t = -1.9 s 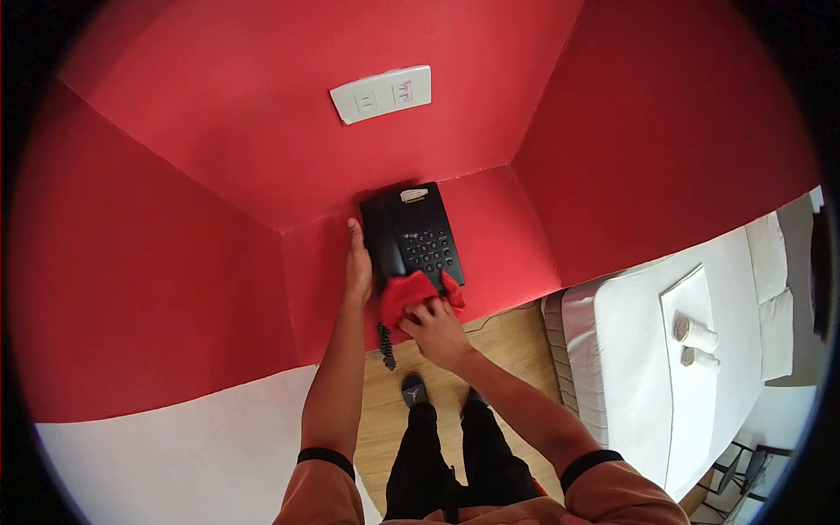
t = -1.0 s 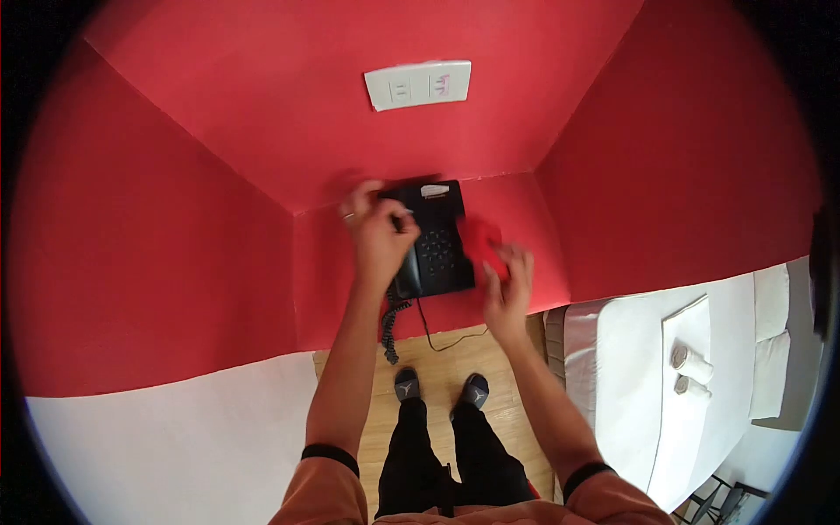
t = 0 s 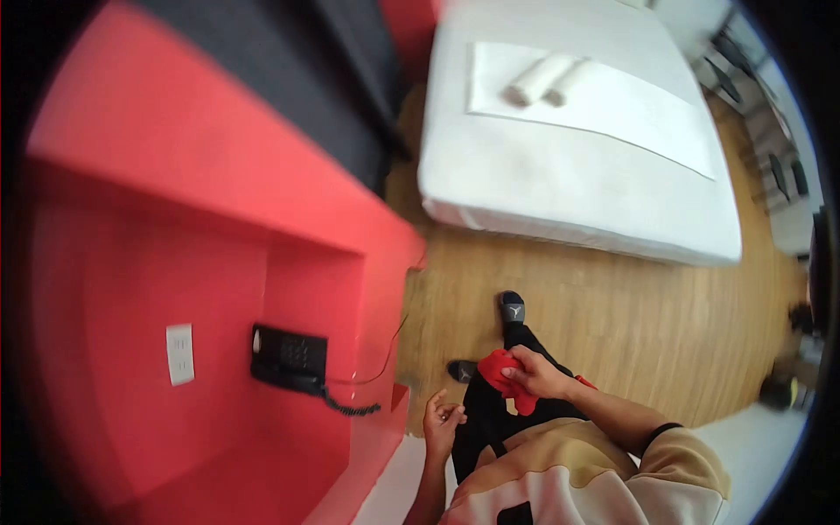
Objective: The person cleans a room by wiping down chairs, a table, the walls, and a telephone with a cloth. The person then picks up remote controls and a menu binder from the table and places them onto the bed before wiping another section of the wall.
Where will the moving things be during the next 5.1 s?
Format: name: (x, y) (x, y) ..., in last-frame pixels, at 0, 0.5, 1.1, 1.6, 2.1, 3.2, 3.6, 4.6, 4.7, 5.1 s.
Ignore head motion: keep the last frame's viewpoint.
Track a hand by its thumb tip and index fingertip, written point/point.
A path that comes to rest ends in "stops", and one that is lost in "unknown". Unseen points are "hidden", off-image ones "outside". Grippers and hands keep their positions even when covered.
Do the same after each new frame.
red cleaning cloth: (503, 375) (693, 368) (778, 324) (797, 346) (806, 248) hidden (788, 127) stops
left hand: (456, 404)/(453, 402) (581, 298)/(580, 300) (745, 267)/(741, 271) (790, 257)/(786, 255) (799, 210)/(798, 210) unknown
right hand: (504, 370)/(505, 364) (732, 361)/(723, 367) (804, 322)/(800, 321) unknown

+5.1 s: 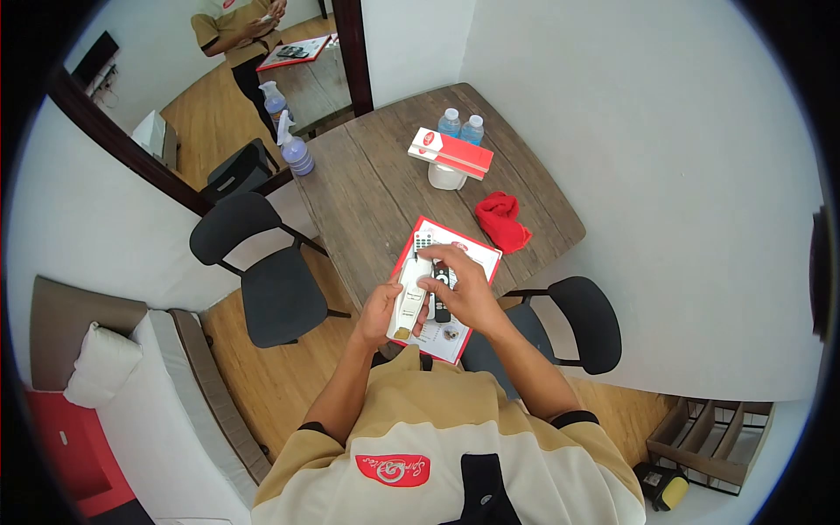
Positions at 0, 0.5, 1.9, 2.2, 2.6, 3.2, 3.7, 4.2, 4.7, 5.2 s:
small white air-conditioner remote: (411, 298) (403, 286) outside outside outside outside outside outside outside outside
long silver TV remote: (424, 252) (424, 252) (424, 276) (416, 324) (313, 404) (186, 512) outside outside outside outside
short black remote: (442, 293) (442, 293) (428, 273) (419, 316) (299, 401) (185, 507) outside outside outside outside
left hand: (398, 281)/(423, 270) (408, 269)/(416, 264) outside/(246, 521) outside outside outside outside outside outside outside
right hand: (425, 281)/(426, 255) (423, 281)/(429, 248) (408, 291)/(416, 279) (399, 331)/(402, 324) (290, 414)/(293, 408) (186, 519)/(185, 513) outside outside outside outside

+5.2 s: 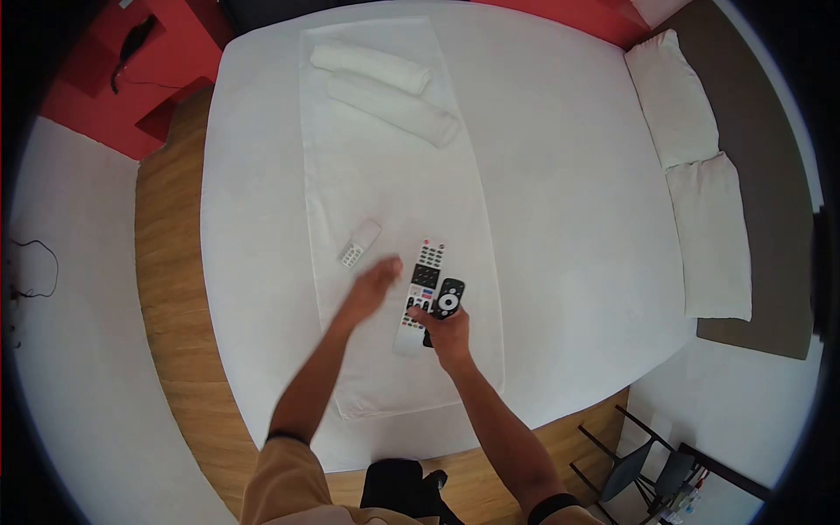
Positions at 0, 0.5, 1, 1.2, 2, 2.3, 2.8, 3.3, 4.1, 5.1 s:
long silver TV remote: (420, 295) (320, 356) (325, 271) (390, 183) (392, 193) stops
short black remote: (445, 306) (416, 258) (416, 239) stops
left hand: (390, 264)/(390, 261) (316, 359)/(328, 354) (335, 289)/(319, 272) (373, 196)/(380, 173) (406, 270)/(405, 249) (497, 485)/(490, 484) (524, 455)/(520, 455) (592, 492)/(589, 491) outside outside
right hand: (410, 312)/(420, 301) (405, 253)/(411, 257) (413, 304)/(415, 300) (460, 444)/(460, 442) (477, 514)/(476, 513) outside outside outside outside outside

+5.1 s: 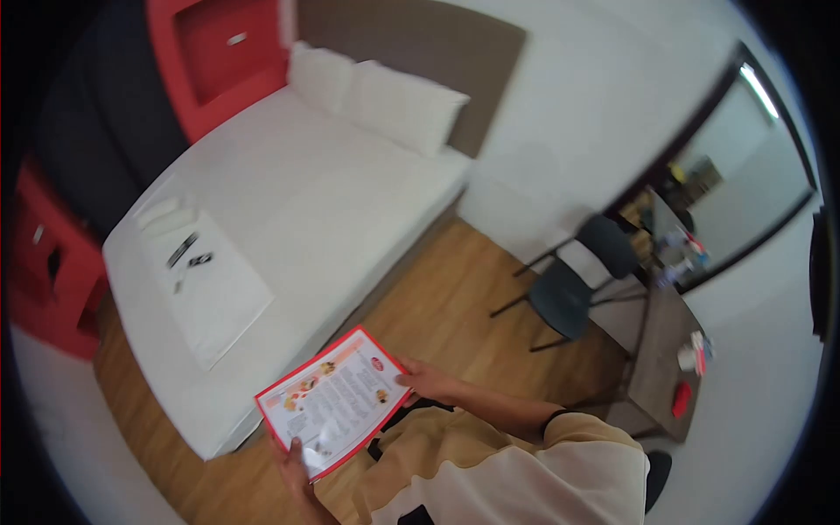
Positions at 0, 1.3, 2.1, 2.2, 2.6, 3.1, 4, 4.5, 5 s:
red cleaning cloth: (681, 399) (681, 399) (681, 399) (681, 399) (681, 399) (681, 399) (742, 368) (754, 367) (730, 328)
red-bordered menu binder: (335, 402) (332, 406) (378, 396) (378, 396) (378, 396) (378, 396) (378, 396) (378, 396) hidden
dark plastic chair: (568, 291) (568, 291) (568, 291) (568, 291) (568, 291) (568, 291) (662, 307) (674, 303) (674, 303)
left hand: (296, 438)/(272, 421) (332, 474)/(316, 466) (398, 424)/(380, 418) (450, 405)/(442, 390) (609, 324)/(606, 317) (644, 287)/(636, 280) (663, 306)/(654, 296) (675, 303)/(671, 306) (642, 190)/(640, 192)
right hand: (394, 373)/(386, 357) (415, 390)/(400, 369) (645, 436)/(644, 430) (659, 449)/(660, 445) (689, 420)/(687, 418) (702, 447)/(698, 456) (746, 358)/(744, 362) (765, 364)/(764, 369) (748, 290)/(743, 289)

